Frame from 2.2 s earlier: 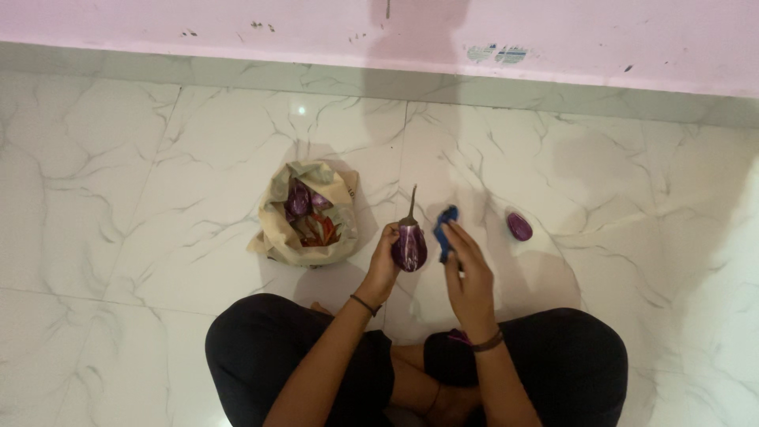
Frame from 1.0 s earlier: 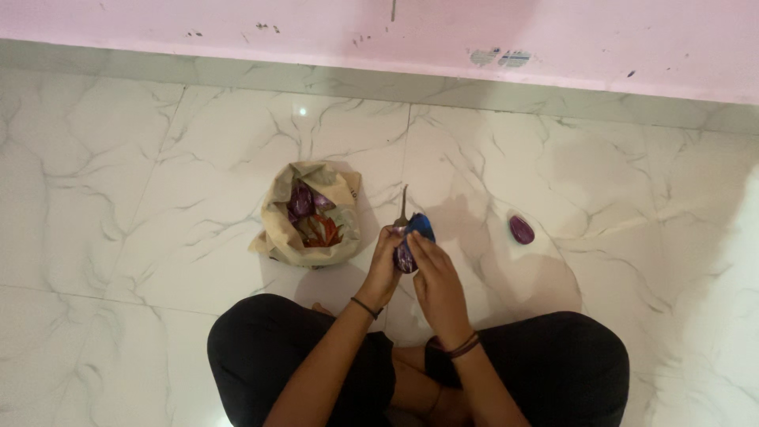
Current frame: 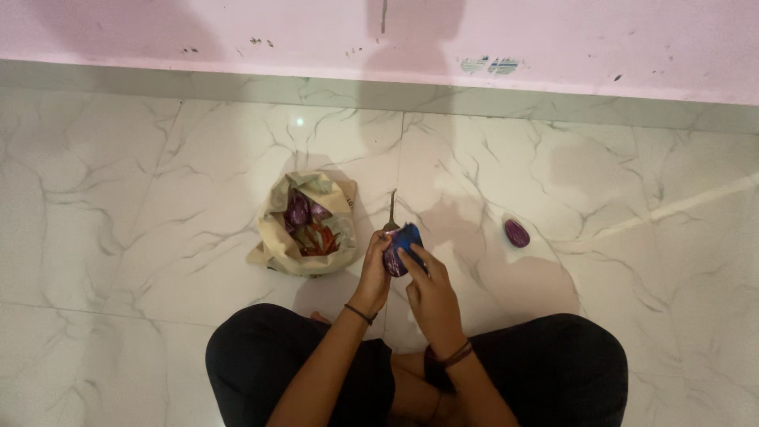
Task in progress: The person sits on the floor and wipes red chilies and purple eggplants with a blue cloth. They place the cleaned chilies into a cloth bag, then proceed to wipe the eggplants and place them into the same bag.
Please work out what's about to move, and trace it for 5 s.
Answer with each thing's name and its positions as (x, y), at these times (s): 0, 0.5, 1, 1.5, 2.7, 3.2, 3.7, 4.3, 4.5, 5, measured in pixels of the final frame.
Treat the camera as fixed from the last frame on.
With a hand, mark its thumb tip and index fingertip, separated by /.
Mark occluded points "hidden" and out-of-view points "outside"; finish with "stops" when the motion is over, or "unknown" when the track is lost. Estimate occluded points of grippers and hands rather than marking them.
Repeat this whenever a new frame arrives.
blue cloth: (409, 243) (413, 289) (406, 241) (405, 283) (422, 235) (408, 248) (415, 241) (409, 245) (409, 269) (409, 245)
right hand: (414, 283)/(402, 251) (428, 302)/(419, 278) (415, 286)/(399, 246) (417, 307)/(407, 274) (434, 267)/(424, 232) (411, 295)/(398, 260) (409, 276)/(403, 248) (412, 264)/(415, 235) (405, 283)/(415, 252) (406, 255)/(406, 228)

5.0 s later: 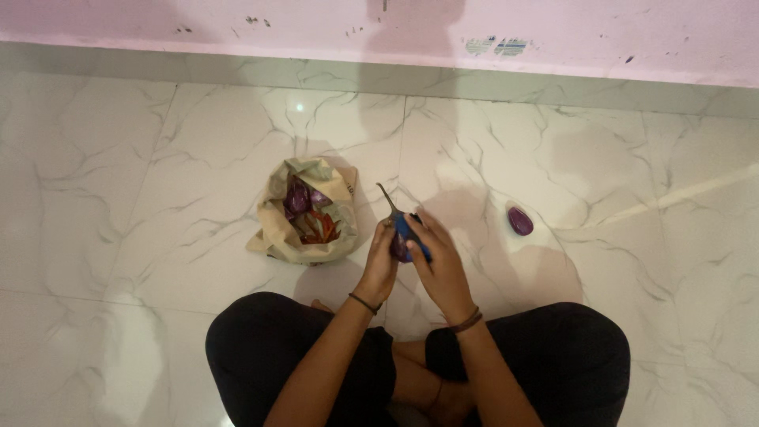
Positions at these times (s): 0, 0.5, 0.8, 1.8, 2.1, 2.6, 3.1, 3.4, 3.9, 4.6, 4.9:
blue cloth: (410, 234) (392, 267) (418, 228) (409, 230) (399, 250) (425, 243) (405, 249) (417, 267) (406, 227) (423, 228) (402, 242)
left hand: (388, 225)/(400, 219) (374, 216)/(396, 215) (386, 223)/(399, 217) (386, 227)/(405, 225) (377, 224)/(398, 220) (381, 220)/(404, 217) (381, 224)/(400, 222) (385, 223)/(394, 219) (388, 225)/(393, 222) (386, 223)/(392, 221) (381, 222)/(388, 220)
right hand: (407, 244)/(408, 216) (403, 284)/(395, 259) (431, 239)/(424, 213) (423, 251)/(410, 218) (407, 278)/(401, 243) (438, 255)/(432, 227) (413, 284)/(402, 247) (430, 285)/(423, 254) (416, 272)/(404, 234) (425, 258)/(427, 227) (404, 279)/(404, 249)

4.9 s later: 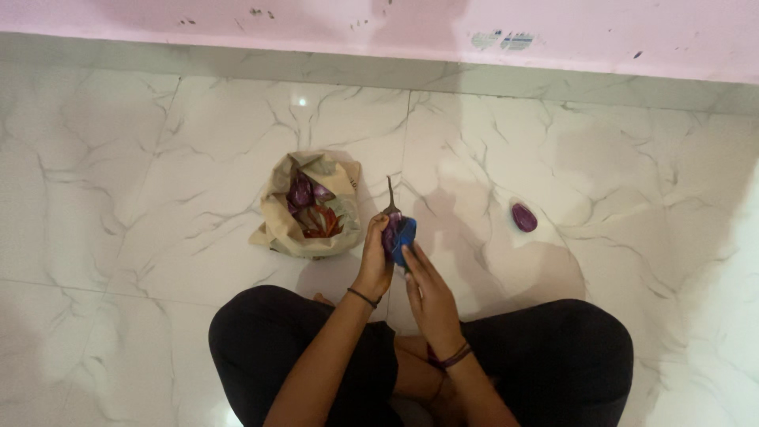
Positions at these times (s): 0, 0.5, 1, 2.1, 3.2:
striped purple eggplant with long stem: (393, 234) (398, 235) (398, 239) (407, 237) (426, 246)
blue cloth: (404, 240) (422, 244) (428, 261) (415, 266) (444, 249)
left hand: (383, 219)/(391, 217) (383, 220)/(392, 216) (383, 225)/(388, 224) (390, 230)/(396, 217) (423, 245)/(424, 228)
right hand: (406, 277)/(406, 247) (422, 268)/(425, 245) (431, 270)/(434, 251) (428, 256)/(417, 249) (451, 251)/(445, 240)

